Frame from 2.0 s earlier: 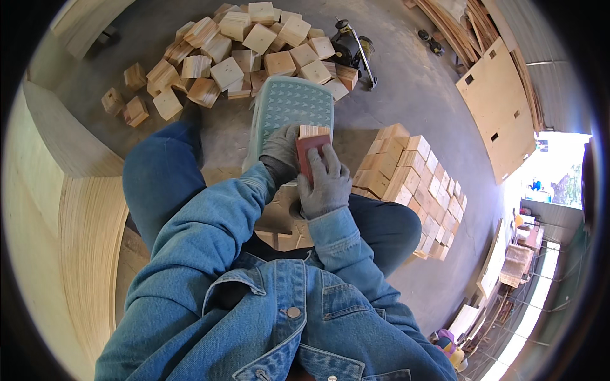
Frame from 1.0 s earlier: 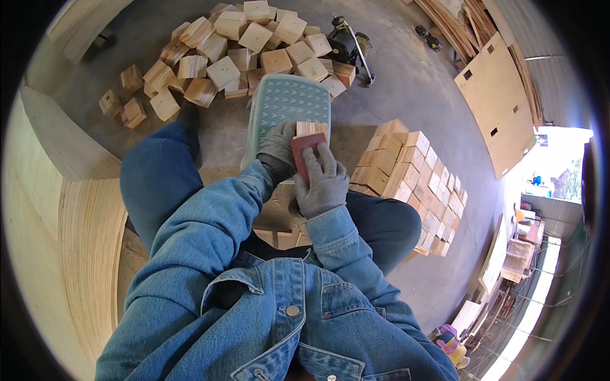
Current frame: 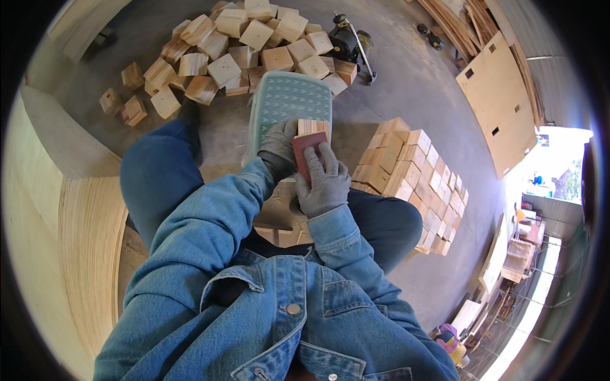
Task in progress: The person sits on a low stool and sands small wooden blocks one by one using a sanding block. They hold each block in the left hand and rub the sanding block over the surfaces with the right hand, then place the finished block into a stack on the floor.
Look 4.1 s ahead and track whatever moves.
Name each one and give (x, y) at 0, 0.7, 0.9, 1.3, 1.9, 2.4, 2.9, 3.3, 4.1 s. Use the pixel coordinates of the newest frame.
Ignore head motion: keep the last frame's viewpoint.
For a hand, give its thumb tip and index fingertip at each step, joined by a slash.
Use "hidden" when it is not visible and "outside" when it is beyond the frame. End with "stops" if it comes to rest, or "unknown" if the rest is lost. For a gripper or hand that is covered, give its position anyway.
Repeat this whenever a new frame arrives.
red-brown sanding block: (312, 155) (325, 137) (328, 160) (332, 119) (338, 162) (339, 116) (334, 138) (328, 145) (320, 158)
left hand: (306, 149)/(303, 123) (310, 156)/(301, 122) (312, 157)/(304, 123) (311, 156)/(300, 121) (313, 157)/(306, 122) (314, 158)/(301, 121) (313, 154)/(305, 121) stops
right hand: (302, 180)/(308, 151) (313, 157)/(324, 129) (315, 180)/(325, 153) (322, 136)/(332, 112) (326, 179)/(341, 154) (327, 132)/(339, 109) (320, 157)/(333, 131) (316, 165)/(326, 137) (307, 182)/(317, 154)

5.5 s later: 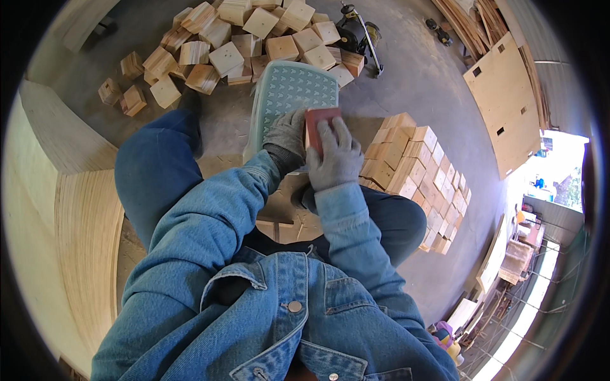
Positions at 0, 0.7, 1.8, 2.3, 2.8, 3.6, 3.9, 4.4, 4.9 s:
red-brown sanding block: (324, 130) (326, 149) (343, 151) (347, 130) (353, 114) (347, 157) (349, 153) (342, 158) (344, 159)
left hand: (312, 144)/(305, 109) (315, 140)/(309, 112) (321, 146)/(314, 113) (322, 146)/(314, 112) (320, 149)/(313, 108) (317, 152)/(306, 111) (321, 152)/(318, 114) (306, 145)/(299, 108) (304, 153)/(299, 129)
right hand: (312, 152)/(322, 124) (312, 173)/(323, 143) (330, 171)/(343, 144) (336, 150)/(348, 126) (342, 132)/(354, 108) (331, 178)/(352, 158) (342, 160)/(353, 152) (333, 166)/(349, 152) (334, 167)/(348, 154)

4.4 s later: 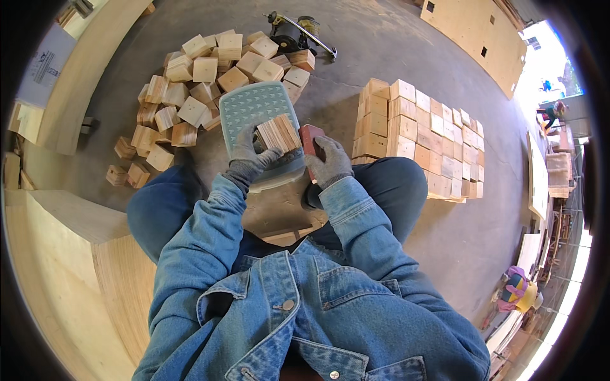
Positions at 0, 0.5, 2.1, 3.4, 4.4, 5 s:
red-brown sanding block: (314, 149) (316, 149) (297, 149) (278, 105) (275, 113) (295, 153)
left hand: (277, 152)/(259, 124) (276, 159)/(263, 142) (285, 154)/(265, 126) (286, 148)/(266, 126) (286, 148)/(263, 126) (291, 150)/(268, 126)
right hand: (307, 159)/(318, 140) (309, 160)/(320, 142) (297, 176)/(292, 150) (277, 126)/(273, 103) (278, 134)/(273, 110) (294, 178)/(287, 151)

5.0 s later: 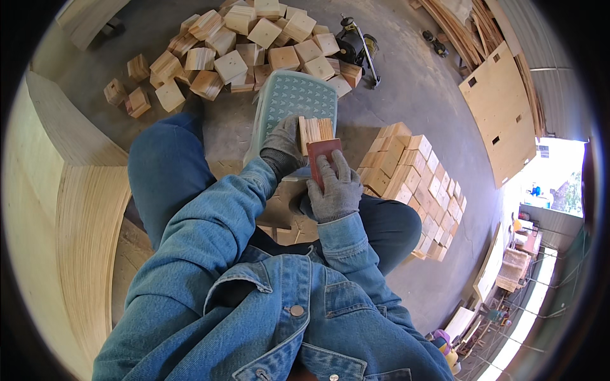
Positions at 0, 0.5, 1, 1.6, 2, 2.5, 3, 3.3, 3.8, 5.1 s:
red-brown sanding block: (326, 163) (326, 100) (333, 164) (337, 113) (321, 164) (327, 107) (329, 173) (323, 121) (329, 167) (325, 103)
right hand: (314, 185)/(321, 158) (316, 118)/(324, 96) (319, 186)/(329, 160) (324, 132)/(333, 108) (310, 185)/(315, 159) (313, 127)/(323, 104) (313, 193)/(321, 168) (310, 144)/(318, 119) (314, 186)/(322, 163) (312, 123)/(322, 101)

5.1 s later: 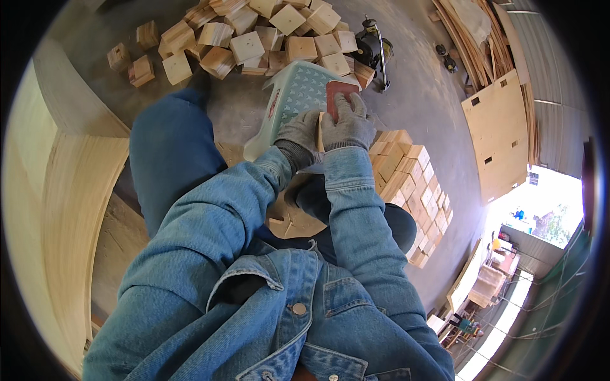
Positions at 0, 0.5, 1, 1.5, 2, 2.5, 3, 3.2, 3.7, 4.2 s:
red-brown sanding block: (342, 101) (340, 171) (343, 98) (341, 168) (340, 97) (339, 165) (354, 102) (354, 115) (345, 157) (354, 107)
right hand: (326, 119)/(339, 99) (323, 188)/(335, 166) (326, 114)/(339, 94) (324, 183)/(335, 161) (327, 112)/(338, 90) (323, 184)/(336, 161) (341, 117)/(354, 98) (339, 130)/(352, 109) (329, 173)/(341, 151) (340, 122)/(352, 101)

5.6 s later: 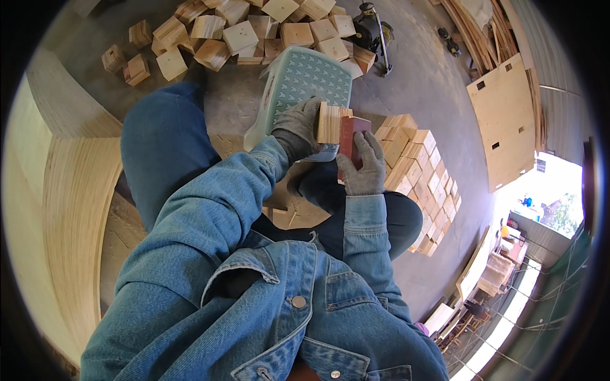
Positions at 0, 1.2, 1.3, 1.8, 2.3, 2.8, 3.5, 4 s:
small striped wooden block: (334, 124) (330, 124) (329, 123) (326, 121) (320, 119) (329, 122) (331, 123) (336, 121)
red-brown sanding block: (355, 142) (351, 102) (349, 101) (349, 101) (347, 99) (346, 135) (350, 98) (340, 152)
right hand: (340, 158)/(357, 134) (339, 114)/(355, 94) (338, 113)/(354, 94) (337, 113)/(353, 93) (335, 112)/(349, 92) (332, 158)/(344, 131) (337, 116)/(348, 94) (327, 176)/(337, 150)

